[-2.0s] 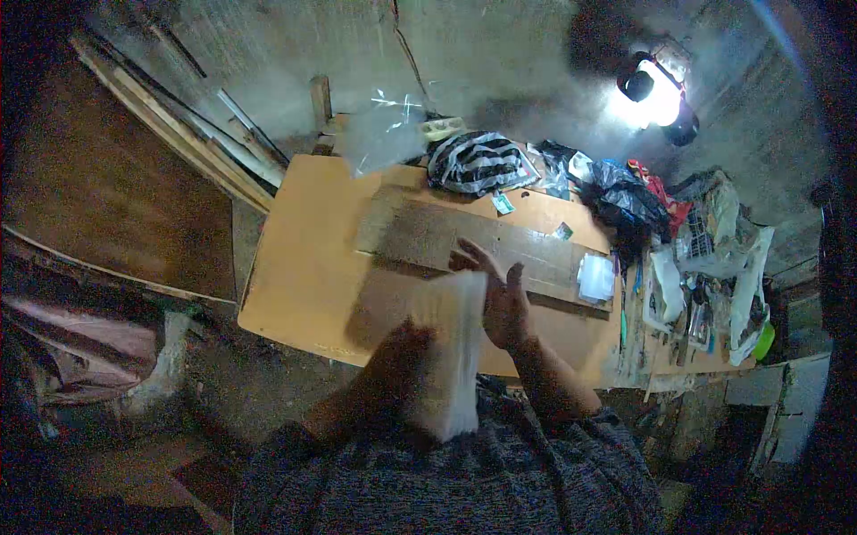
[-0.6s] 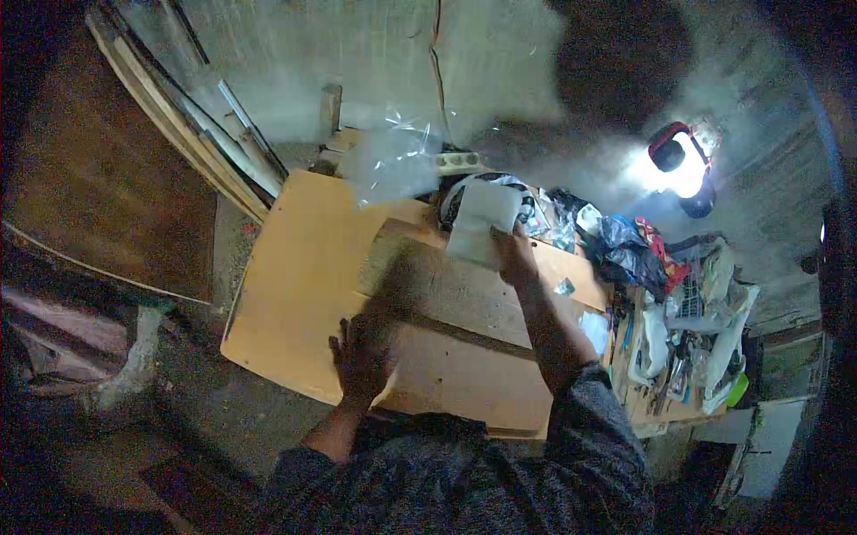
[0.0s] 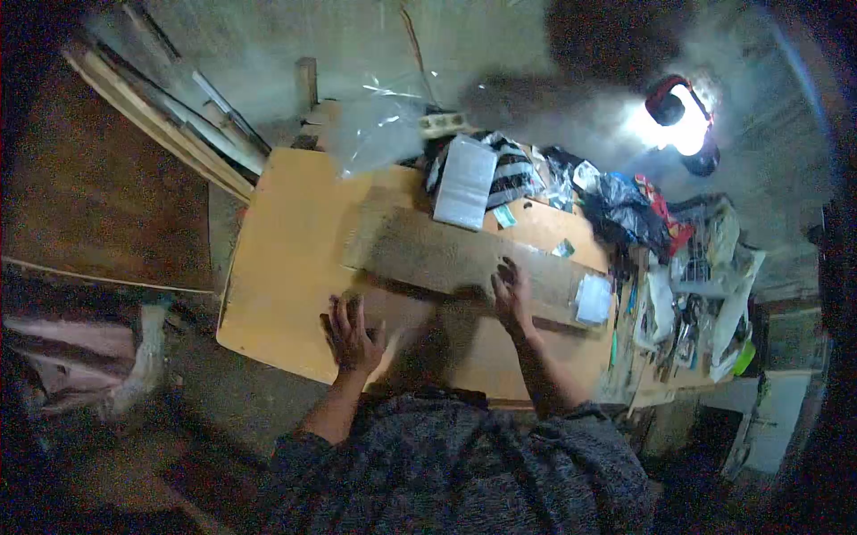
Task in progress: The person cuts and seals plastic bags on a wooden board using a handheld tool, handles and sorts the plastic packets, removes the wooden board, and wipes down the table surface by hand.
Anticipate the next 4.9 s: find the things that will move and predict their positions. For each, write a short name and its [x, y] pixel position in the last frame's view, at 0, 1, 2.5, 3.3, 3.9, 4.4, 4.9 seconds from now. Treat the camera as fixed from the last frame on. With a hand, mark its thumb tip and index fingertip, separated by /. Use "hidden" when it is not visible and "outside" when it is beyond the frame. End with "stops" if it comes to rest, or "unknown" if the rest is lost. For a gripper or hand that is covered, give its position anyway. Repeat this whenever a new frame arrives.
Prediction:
stack of large clear plastic bags: [465, 182] [464, 183] [444, 177] [473, 136] [463, 145] stops
right hand: [498, 275]/[508, 258] [470, 190]/[476, 203] [451, 187]/[450, 172] [472, 149]/[466, 154] [463, 186]/[458, 185] [538, 312]/[543, 304] [601, 333]/[606, 330]

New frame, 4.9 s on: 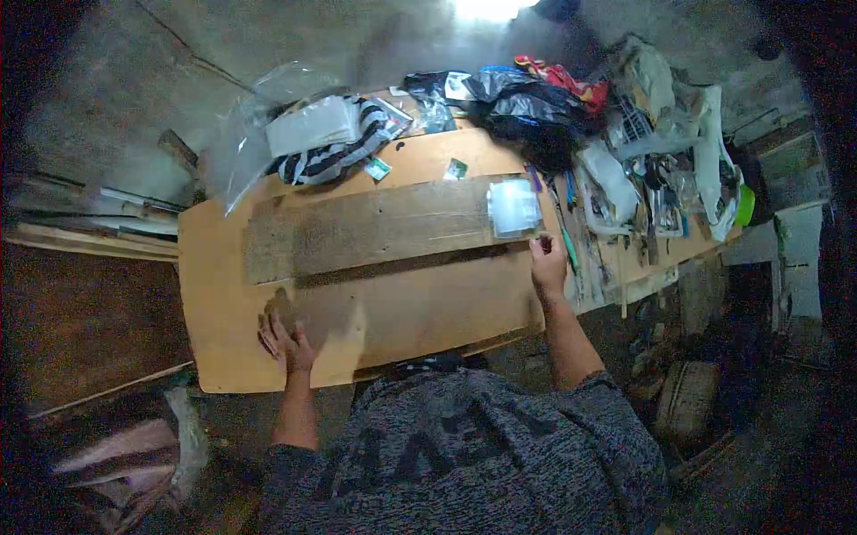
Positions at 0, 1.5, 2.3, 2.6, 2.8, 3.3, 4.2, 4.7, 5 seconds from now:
stack of small clear plastic bags: [512, 207] [512, 207] [504, 208] [503, 207] [501, 208] [504, 215] [485, 244] [468, 258] [464, 264]
left hand: [303, 322]/[277, 306] [508, 231]/[501, 207] [508, 237]/[500, 214] [507, 239]/[499, 214] [507, 239]/[499, 215] [500, 227]/[484, 202] [480, 239]/[488, 233] [460, 255]/[467, 246] [458, 261]/[466, 259]
right hand: [532, 240]/[541, 234] [539, 199]/[547, 188] [513, 209]/[523, 202] [512, 206]/[521, 199] [508, 206]/[515, 202] [514, 216]/[515, 216] [505, 248]/[497, 245] [515, 245]/[512, 246] [513, 268]/[512, 260]

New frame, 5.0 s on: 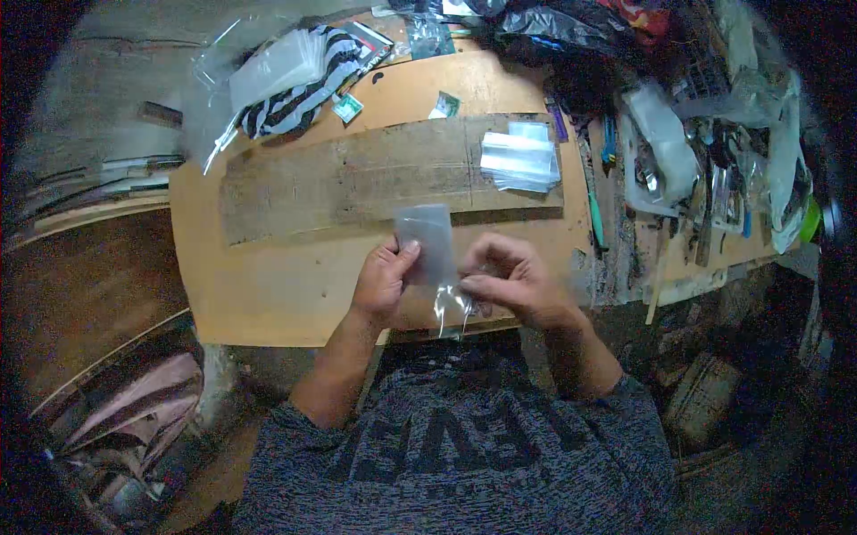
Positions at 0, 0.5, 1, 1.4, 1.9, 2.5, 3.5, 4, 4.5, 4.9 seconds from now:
stack of small clear plastic bags: [426, 245] [440, 265] [442, 268] [453, 264] [453, 264] [462, 278] [476, 284] [528, 210] [525, 192] [526, 180]
left hand: [415, 243]/[429, 239] [429, 267]/[444, 259] [437, 272]/[447, 261] [449, 270]/[447, 248] [452, 259]/[450, 244] [438, 275]/[433, 273] [466, 270]/[465, 247] [496, 160]/[497, 131] [499, 158]/[503, 134] [503, 164]/[501, 145]
right hand: [471, 277]/[473, 263] [449, 274]/[463, 227] [449, 265]/[457, 236] [460, 268]/[469, 244] [458, 284]/[461, 261] [481, 282]/[486, 272] [480, 290]/[477, 279] [529, 211]/[528, 198] [522, 196]/[525, 187] [521, 190]/[516, 194]

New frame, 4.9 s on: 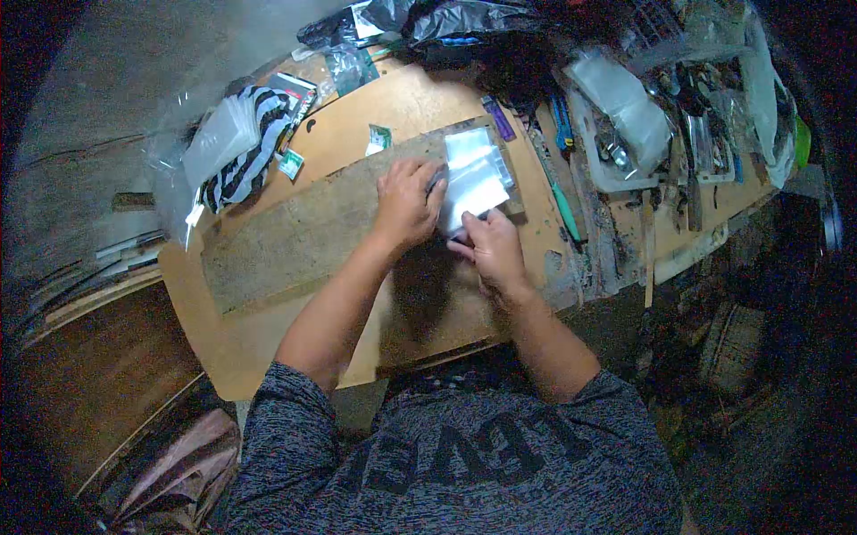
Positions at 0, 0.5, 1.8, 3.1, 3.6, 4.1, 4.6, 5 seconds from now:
stack of small clear plastic bags: [471, 198] [470, 183] [455, 186] [408, 247] [404, 252] [400, 255] stops
stack of small clear plastic bags: hidden hidden hidden [474, 166] [474, 167] [471, 188] [463, 182] [465, 181]
left hand: [443, 187]/[438, 167] [448, 197]/[441, 161] [448, 199]/[435, 154] [401, 239]/[406, 225] [396, 244]/[403, 232] [392, 247]/[398, 233] stops
right hand: [468, 210]/[466, 214] [479, 212]/[488, 209] [477, 186]/[484, 178] [477, 190]/[506, 170] [484, 186]/[499, 180] [466, 210]/[469, 213] [470, 219]/[485, 209] [486, 182]/[518, 169]

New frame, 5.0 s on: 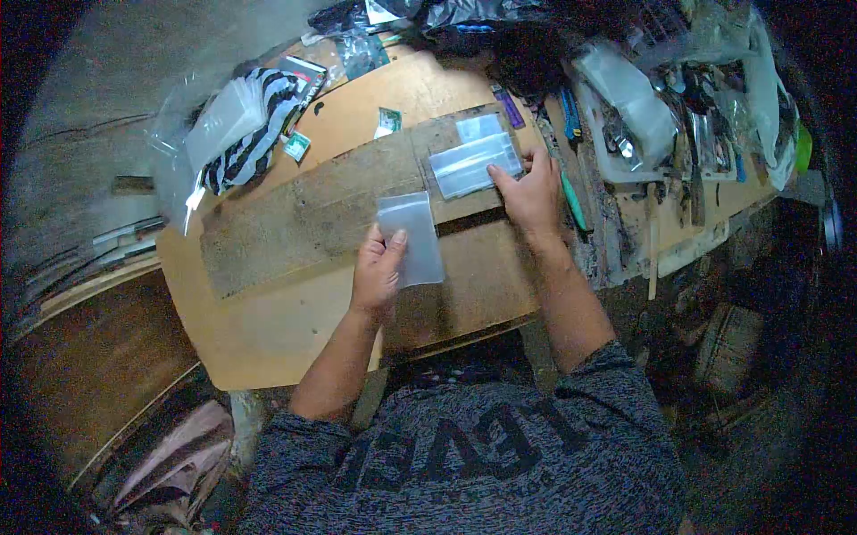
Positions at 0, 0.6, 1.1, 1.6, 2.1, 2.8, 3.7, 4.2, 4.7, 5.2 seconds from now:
stack of small clear plastic bags: [410, 239] [409, 240] [404, 241] [405, 237] [469, 162] [481, 151] [500, 146] [510, 157] [497, 193] [436, 312]
stack of small clear plastic bags: [475, 166] [473, 166] [477, 167] [486, 162] [506, 156] hidden hidden hidden hidden hidden
left hand: [401, 231]/[407, 218] [401, 231]/[406, 220] [395, 231]/[401, 220] [398, 228]/[405, 217] [458, 155]/[457, 145] [491, 170]/[465, 133] [509, 170]/[490, 128] [495, 176]/[477, 137] [432, 230]/[438, 210] [417, 301]/[418, 284]
right hand: [496, 167]/[528, 156] [499, 166]/[516, 153] [507, 157]/[510, 145] [494, 133]/[484, 114] [521, 149]/[521, 140] [506, 138]/[518, 128] [511, 146]/[522, 137] [512, 151]/[519, 139] [503, 186]/[499, 173] [437, 307]/[433, 293]

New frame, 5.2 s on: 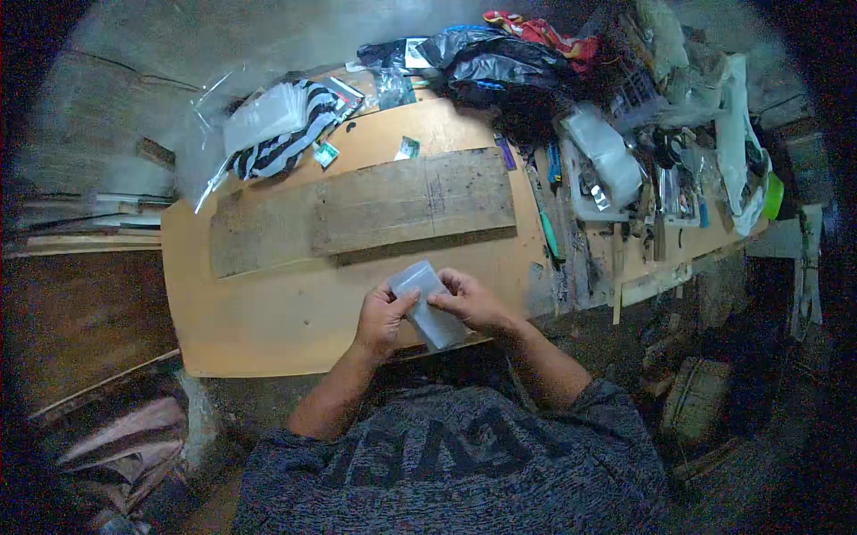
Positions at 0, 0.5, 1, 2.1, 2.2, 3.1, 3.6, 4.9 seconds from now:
stack of small clear plastic bags: [428, 305] [416, 344] [398, 333] [379, 321] [379, 321] [327, 312] [314, 330] [342, 307]
long wooden board: [368, 210] [368, 210] [368, 210] [368, 210] [368, 210] [368, 210] [340, 215] [346, 224]
left hand: [415, 290]/[417, 278] [396, 336]/[393, 324] [384, 340]/[377, 323] [377, 321]/[376, 302] [372, 323]/[372, 302] [312, 296]/[328, 274] [299, 316]/[310, 300] [328, 293]/[340, 276]
right hand: [430, 300]/[427, 291] [429, 349]/[426, 329] [407, 331]/[416, 303] [392, 336]/[385, 307] [393, 336]/[384, 306] [385, 307]/[382, 285] [438, 177]/[438, 148] [486, 203]/[509, 181]

